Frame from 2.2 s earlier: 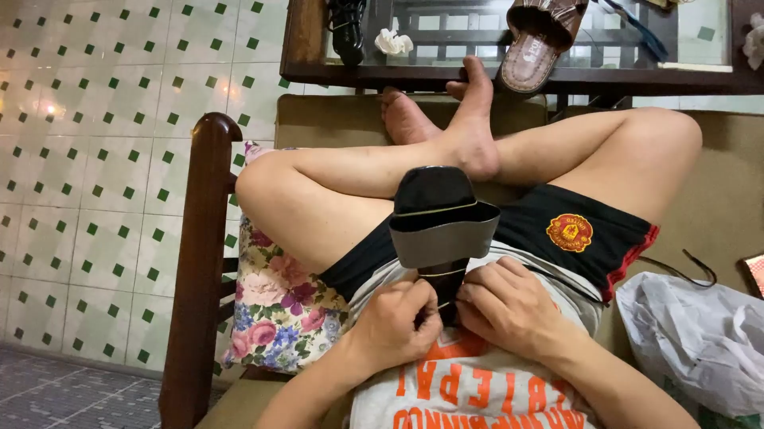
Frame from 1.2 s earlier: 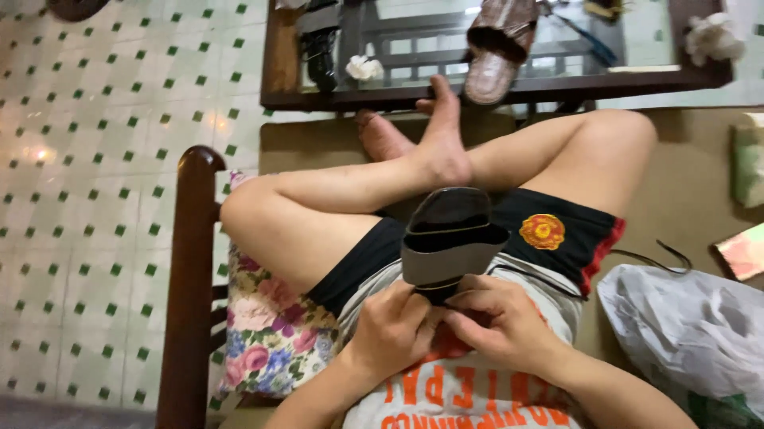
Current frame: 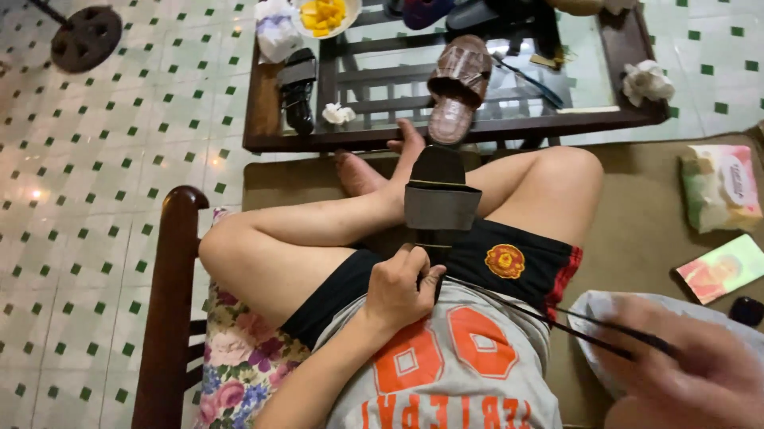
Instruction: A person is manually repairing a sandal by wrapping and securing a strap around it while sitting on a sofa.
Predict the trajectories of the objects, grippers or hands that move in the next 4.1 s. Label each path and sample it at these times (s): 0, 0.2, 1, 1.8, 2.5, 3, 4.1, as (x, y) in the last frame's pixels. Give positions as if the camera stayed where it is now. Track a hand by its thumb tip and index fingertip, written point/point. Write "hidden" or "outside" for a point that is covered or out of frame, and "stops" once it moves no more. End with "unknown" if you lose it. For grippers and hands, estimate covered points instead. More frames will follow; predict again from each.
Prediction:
black sandal with grey band: (439, 210) (415, 202) (362, 217) (414, 235) (370, 276) (375, 272) (382, 276)
long black lace: (561, 324) (553, 328) (405, 273) (438, 292) (465, 308) (475, 312) (497, 317)
left hand: (439, 267)/(421, 274) (421, 256)/(402, 266) (375, 261)/(360, 282) (409, 300)/(403, 311) (391, 338)/(396, 335) (398, 341)/(401, 333) (397, 325)/(388, 332)
right hand: (621, 367)/(595, 336) (685, 253)/(667, 244) (562, 310)/(552, 292) (422, 302)/(426, 319) (408, 354)/(409, 360) (402, 361)/(399, 364) (409, 324)/(410, 325)

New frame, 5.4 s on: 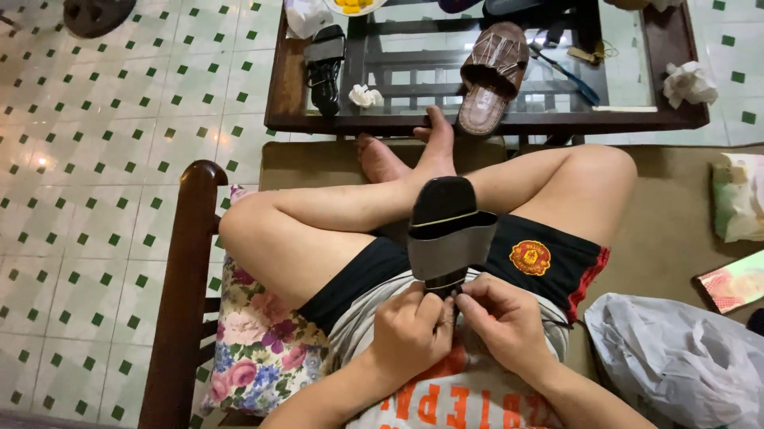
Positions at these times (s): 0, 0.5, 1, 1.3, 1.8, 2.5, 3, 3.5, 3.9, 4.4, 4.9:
black sandal with grey band: (448, 244) (429, 205) (347, 189) (353, 211) (440, 230) (458, 246) (464, 240) (462, 243) stops
long black lace: (556, 323) (560, 270) (585, 360) (578, 308) (647, 282) (625, 284) (627, 287) (625, 286) (625, 283) (621, 283) (618, 283)
left hand: (447, 299)/(433, 319) (437, 259)/(416, 278) (376, 233)/(363, 260) (389, 245)/(373, 275) (449, 283)/(429, 299) (442, 315)/(434, 332) (437, 332)/(433, 342) (440, 300)/(436, 296) (420, 293)/(420, 297) (437, 308)/(443, 309) (418, 317)/(419, 317)
right hand: (459, 298)/(460, 306) (499, 204)/(509, 224) (413, 118)/(403, 143) (418, 121)/(405, 149) (464, 299)/(463, 281) (462, 307)/(459, 303) stops

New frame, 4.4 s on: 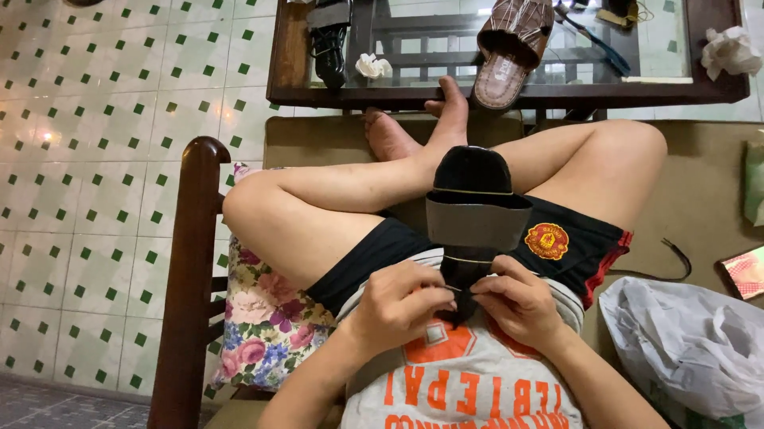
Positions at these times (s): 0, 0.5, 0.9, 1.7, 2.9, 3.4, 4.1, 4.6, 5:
black sandal with grey band: (473, 230) (472, 232) (476, 231) (471, 234) (464, 233) (468, 232) (475, 228) (504, 188) (527, 193)
long black lace: (657, 276) (653, 276) (646, 275) (667, 281) (669, 279) (679, 282) (675, 282) (694, 292) (702, 294)
left hand: (452, 299)/(458, 300) (430, 308)/(431, 308) (436, 296)/(456, 301) (455, 284)/(451, 283) (441, 284)/(435, 301) (439, 285)/(438, 285) (460, 305)/(454, 319) (466, 303)/(462, 319) (473, 323)/(457, 337)
right hand: (482, 295)/(477, 291) (479, 293)/(477, 291) (479, 294)/(476, 293) (475, 294)/(474, 294) (479, 292)/(476, 295) (481, 291)/(477, 294) (479, 291)/(479, 289) (500, 265)/(500, 263) (514, 274)/(516, 270)

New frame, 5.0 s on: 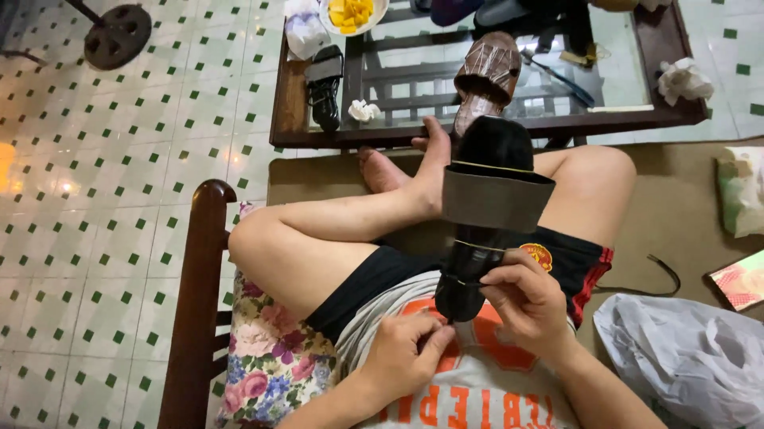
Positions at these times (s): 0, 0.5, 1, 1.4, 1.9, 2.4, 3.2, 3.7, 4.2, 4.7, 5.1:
black sandal with grey band: (489, 212) (522, 197) (486, 221) (482, 228) (459, 249) (442, 249) (439, 253) (439, 247) (441, 247) (461, 237) (463, 239)
long black lace: (645, 292) (639, 292) (632, 297) (629, 291) (616, 280) (615, 277) (615, 275) (624, 276) (631, 279) (647, 284) (649, 290)
left hand: (451, 333)/(438, 348) (394, 342)/(395, 343) (433, 272)/(432, 276) (440, 331)/(421, 351) (451, 350)/(442, 361) (445, 343)/(437, 351) (443, 308)/(438, 322) (448, 312)/(449, 313) (454, 322)/(461, 311) (464, 302)/(459, 306) (467, 302)/(464, 306)
right hand: (485, 285)/(486, 281) (507, 274)/(506, 270) (487, 296)/(487, 294) (482, 296)/(481, 291) (468, 310)/(471, 300) (463, 313)/(470, 297) (464, 314)/(466, 301) (466, 309)/(469, 295) (469, 309)/(472, 296) (479, 304)/(486, 295) (483, 303)/(489, 295)

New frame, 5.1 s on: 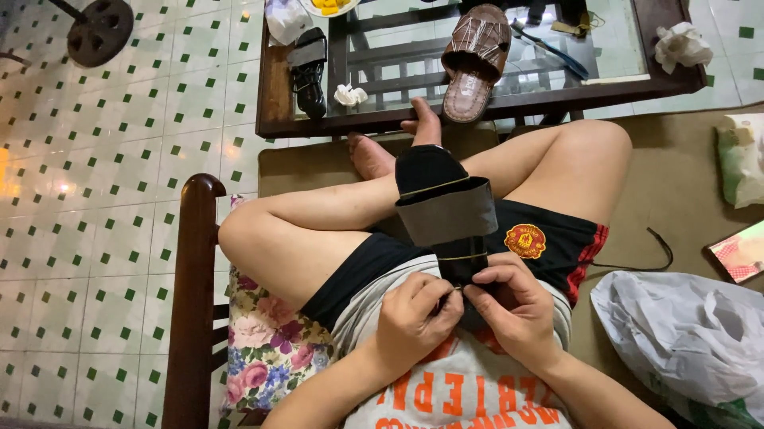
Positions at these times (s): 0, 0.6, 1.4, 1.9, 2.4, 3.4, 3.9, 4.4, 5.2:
black sandal with grey band: (449, 224) (464, 221) (452, 234) (443, 229) (457, 219) (468, 172) (482, 171) (450, 190) (458, 193)
long black lace: (639, 269) (655, 267) (637, 263) (632, 263) (577, 261) (478, 312) (448, 327) (451, 355) (454, 373)
left hand: (453, 289)/(450, 293) (455, 290)/(475, 275) (452, 283)/(458, 281) (456, 289)/(462, 282) (434, 292)/(433, 274) unknown
right hand: (472, 288)/(477, 280) (481, 286)/(486, 278) (479, 294)/(482, 284) (477, 286)/(480, 277) (491, 270)/(492, 258) (502, 224)/(504, 209) (500, 227)/(507, 214) (495, 245)/(481, 240) (489, 253)/(479, 247)

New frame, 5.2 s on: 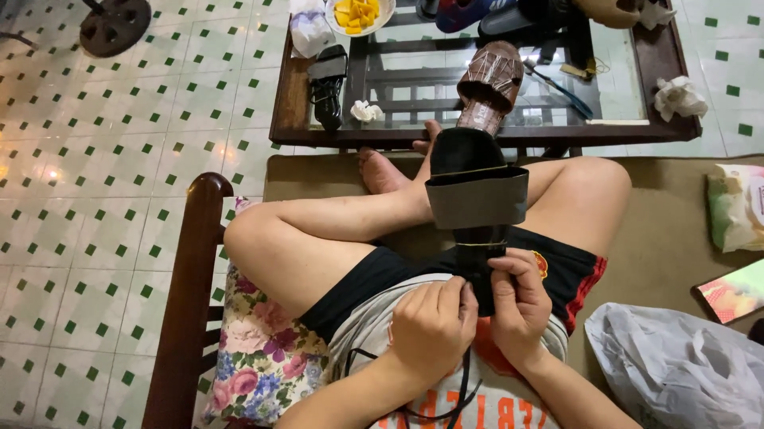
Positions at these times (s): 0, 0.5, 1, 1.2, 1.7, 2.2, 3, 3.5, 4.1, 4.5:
black sandal with grey band: (476, 212) (493, 209) (482, 219) (475, 221) (473, 220) (472, 220) (461, 228) (465, 223) (476, 219) (477, 217)
long black lace: (463, 387) (461, 390) (461, 392) (463, 386) (456, 420) (455, 420) (463, 395) stops
left hand: (466, 284)/(461, 284) (459, 292)/(454, 303) (467, 306)/(457, 312) (456, 291)/(451, 296) (477, 310)/(467, 336) (483, 323)/(477, 344) (453, 291)/(459, 294) (447, 293)/(459, 290) (466, 316)/(453, 328) (470, 327)/(461, 340)
right hand: (501, 272)/(492, 265) (512, 264)/(504, 261) (507, 272)/(499, 266) (501, 275)/(494, 270) (500, 272)/(491, 267) (486, 296)/(497, 267) (480, 302)/(489, 270) (483, 298)/(491, 267) (483, 295)/(495, 264) (485, 290)/(496, 256)

